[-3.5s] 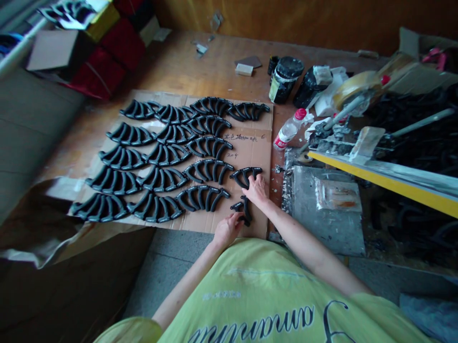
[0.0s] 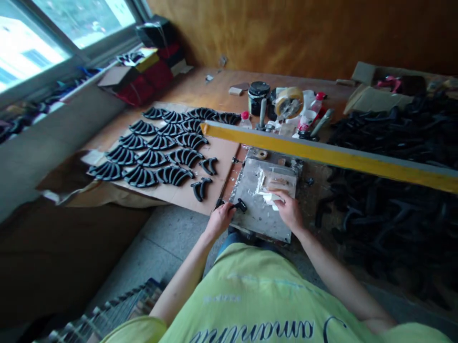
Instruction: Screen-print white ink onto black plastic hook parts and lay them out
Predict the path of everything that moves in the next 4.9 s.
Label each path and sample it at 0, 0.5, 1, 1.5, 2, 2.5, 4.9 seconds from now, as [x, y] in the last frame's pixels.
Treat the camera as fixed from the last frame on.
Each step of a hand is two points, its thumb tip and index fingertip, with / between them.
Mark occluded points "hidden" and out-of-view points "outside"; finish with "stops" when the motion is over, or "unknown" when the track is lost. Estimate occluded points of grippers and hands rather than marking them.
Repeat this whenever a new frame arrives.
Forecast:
white wiping cloth: [271, 198] [238, 206] [240, 208] [238, 203] [241, 205] [257, 192] hidden
left hand: [234, 209]/[234, 207] [232, 210]/[232, 209] [233, 209]/[233, 209] [233, 210]/[233, 208] [233, 210]/[233, 209] [240, 212]/[239, 209] [205, 190]/[200, 191]
right hand: [274, 200]/[269, 193] [248, 213]/[235, 204] [249, 214]/[237, 208] [240, 201]/[244, 201] [243, 205]/[247, 205] [260, 197]/[260, 195] [286, 186]/[286, 188]

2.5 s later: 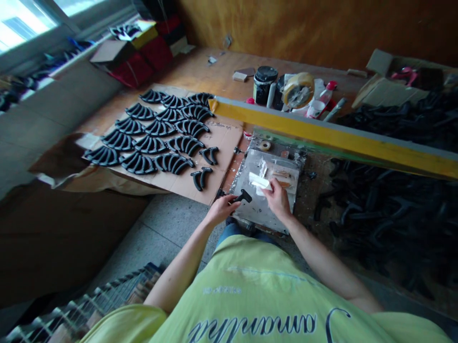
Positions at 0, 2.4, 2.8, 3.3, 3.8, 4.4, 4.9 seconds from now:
pair of black plastic hooks: [210, 155] [210, 155] [207, 153] [221, 155] [224, 159] stops
pair of black plastic hooks: [200, 178] [201, 176] [201, 177] [205, 174] [210, 175] stops
left hand: [241, 202]/[240, 199] [206, 179]/[201, 180] [201, 181]/[199, 183] [199, 177]/[199, 176] [181, 166]/[180, 164] [179, 168]/[176, 168] [179, 169]/[173, 163]
right hand: [263, 189]/[263, 187] [290, 178]/[289, 181] [208, 162]/[211, 159] [216, 161]/[219, 158] [218, 164]/[222, 162] stops

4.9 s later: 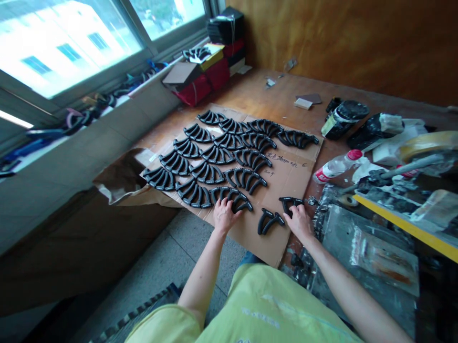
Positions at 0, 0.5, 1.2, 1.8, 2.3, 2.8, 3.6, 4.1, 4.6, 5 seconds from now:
pair of black plastic hooks: [290, 205] [290, 205] [292, 205] [291, 204] [290, 204] [275, 217] [267, 217] [269, 221] stops
pair of black plastic hooks: [269, 221] [269, 221] [269, 221] [269, 221] [270, 218] [243, 212] [248, 211] [251, 212] [251, 216] [251, 216]
bunch of nested black plastic hooks: [231, 199] [246, 177] [291, 154] stops
black plastic hook: hidden hidden hidden hidden hidden hidden hidden hidden [434, 291] [392, 261]
left hand: [240, 211]/[232, 202] [256, 188]/[247, 180] [302, 161]/[292, 156] [295, 172]/[292, 165] [269, 229]/[267, 222] [250, 218]/[242, 217] [254, 218]/[248, 217] [261, 223]/[255, 219] [348, 266]/[337, 258] [349, 268]/[337, 259]
right hand: [286, 214]/[290, 211] [287, 213]/[290, 212] [289, 215]/[290, 212] [287, 214]/[290, 212] [287, 213]/[290, 210] [271, 228]/[274, 224] [261, 229]/[263, 219] [366, 268]/[358, 260] [435, 294]/[429, 286] [414, 281]/[397, 266]

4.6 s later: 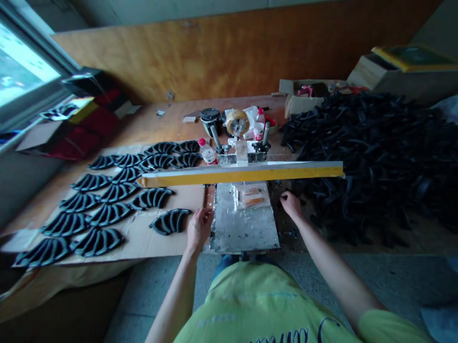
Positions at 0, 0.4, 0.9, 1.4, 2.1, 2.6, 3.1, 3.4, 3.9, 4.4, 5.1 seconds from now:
yellow-edged screen printing frame: [242, 172] [242, 172] [246, 174] [236, 213] [238, 215] [237, 216] [231, 215] [242, 173] [254, 171] stops
small ink squeegee: hidden hidden hidden hidden [240, 190] [239, 198] [251, 152] hidden hidden hidden hidden
black plastic hook: [285, 197] [248, 194] [245, 196] hidden hidden hidden hidden [249, 195] [225, 212] [211, 217] [215, 217]
black plastic hook: hidden hidden hidden hidden hidden hidden hidden hidden hidden [296, 206] [244, 197]
left hand: [212, 214]/[212, 213] [212, 214]/[212, 214] [186, 175]/[197, 176] [193, 198]/[208, 199] [214, 214]/[213, 207] [214, 214]/[214, 207] [196, 200]/[207, 197] [186, 172]/[196, 168] [226, 213]/[230, 218] [209, 219]/[216, 223] [217, 217]/[223, 218]
right hand: [281, 198]/[281, 196] [253, 198]/[248, 195] [251, 200]/[243, 194] [276, 182]/[275, 179] [245, 191]/[242, 192] [245, 199]/[242, 200] [249, 157]/[250, 145] [265, 181]/[265, 177] [236, 221]/[232, 217] [293, 210]/[298, 205] [251, 199]/[244, 196]

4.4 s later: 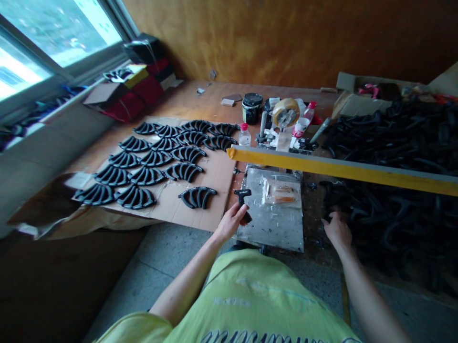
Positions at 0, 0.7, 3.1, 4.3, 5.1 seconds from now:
yellow-edged screen printing frame: [336, 167] [336, 167] [306, 193] [277, 207] [301, 196]
small ink squeegee: hidden hidden [334, 172] [278, 194] [324, 148]
black plastic hook: [243, 203] [247, 204] [179, 202] stops
black plastic hook: [328, 216] [278, 192] hidden hidden hidden
left hand: [247, 205]/[248, 210] [253, 206]/[254, 207] [234, 166]/[248, 169] [246, 204]/[244, 197] [236, 174]/[247, 176]
right hand: [324, 219]/[330, 216] [285, 196]/[277, 192] [336, 175]/[331, 171] [281, 196]/[279, 197] [319, 154]/[317, 151]

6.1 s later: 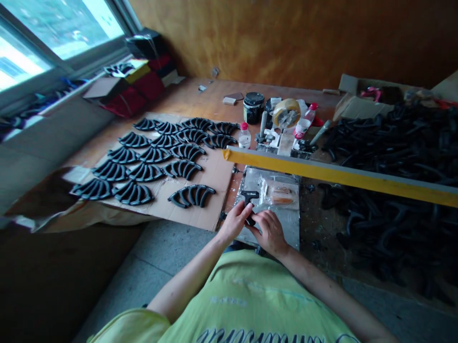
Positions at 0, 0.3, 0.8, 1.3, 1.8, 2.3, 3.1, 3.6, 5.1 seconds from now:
pair of black plastic hooks: [203, 194] [203, 194] [203, 194] [203, 194] [203, 194] [199, 191] [225, 153] [230, 154] hidden
pair of black plastic hooks: [188, 195] [188, 195] [188, 195] [188, 195] [188, 195] [185, 193] [212, 151] [218, 153] hidden
black plastic hook: [177, 199] [177, 199] [177, 199] [177, 199] [177, 199] [173, 198] [202, 152] [209, 153] hidden
black plastic hook: [249, 205] [237, 202] [224, 198] [170, 206] stops
left hand: [252, 204]/[253, 208] [238, 203]/[241, 205] [224, 198]/[227, 199] [171, 204]/[173, 207] [176, 203]/[168, 204] [204, 200]/[194, 195] [226, 163]/[219, 158] unknown
right hand: [250, 225]/[249, 217] [247, 223]/[244, 216] [246, 217]/[243, 214] [249, 217]/[245, 213] [244, 219]/[241, 217] [247, 220]/[244, 218] [264, 214]/[260, 213] [308, 207]/[304, 209] [330, 189]/[333, 186]

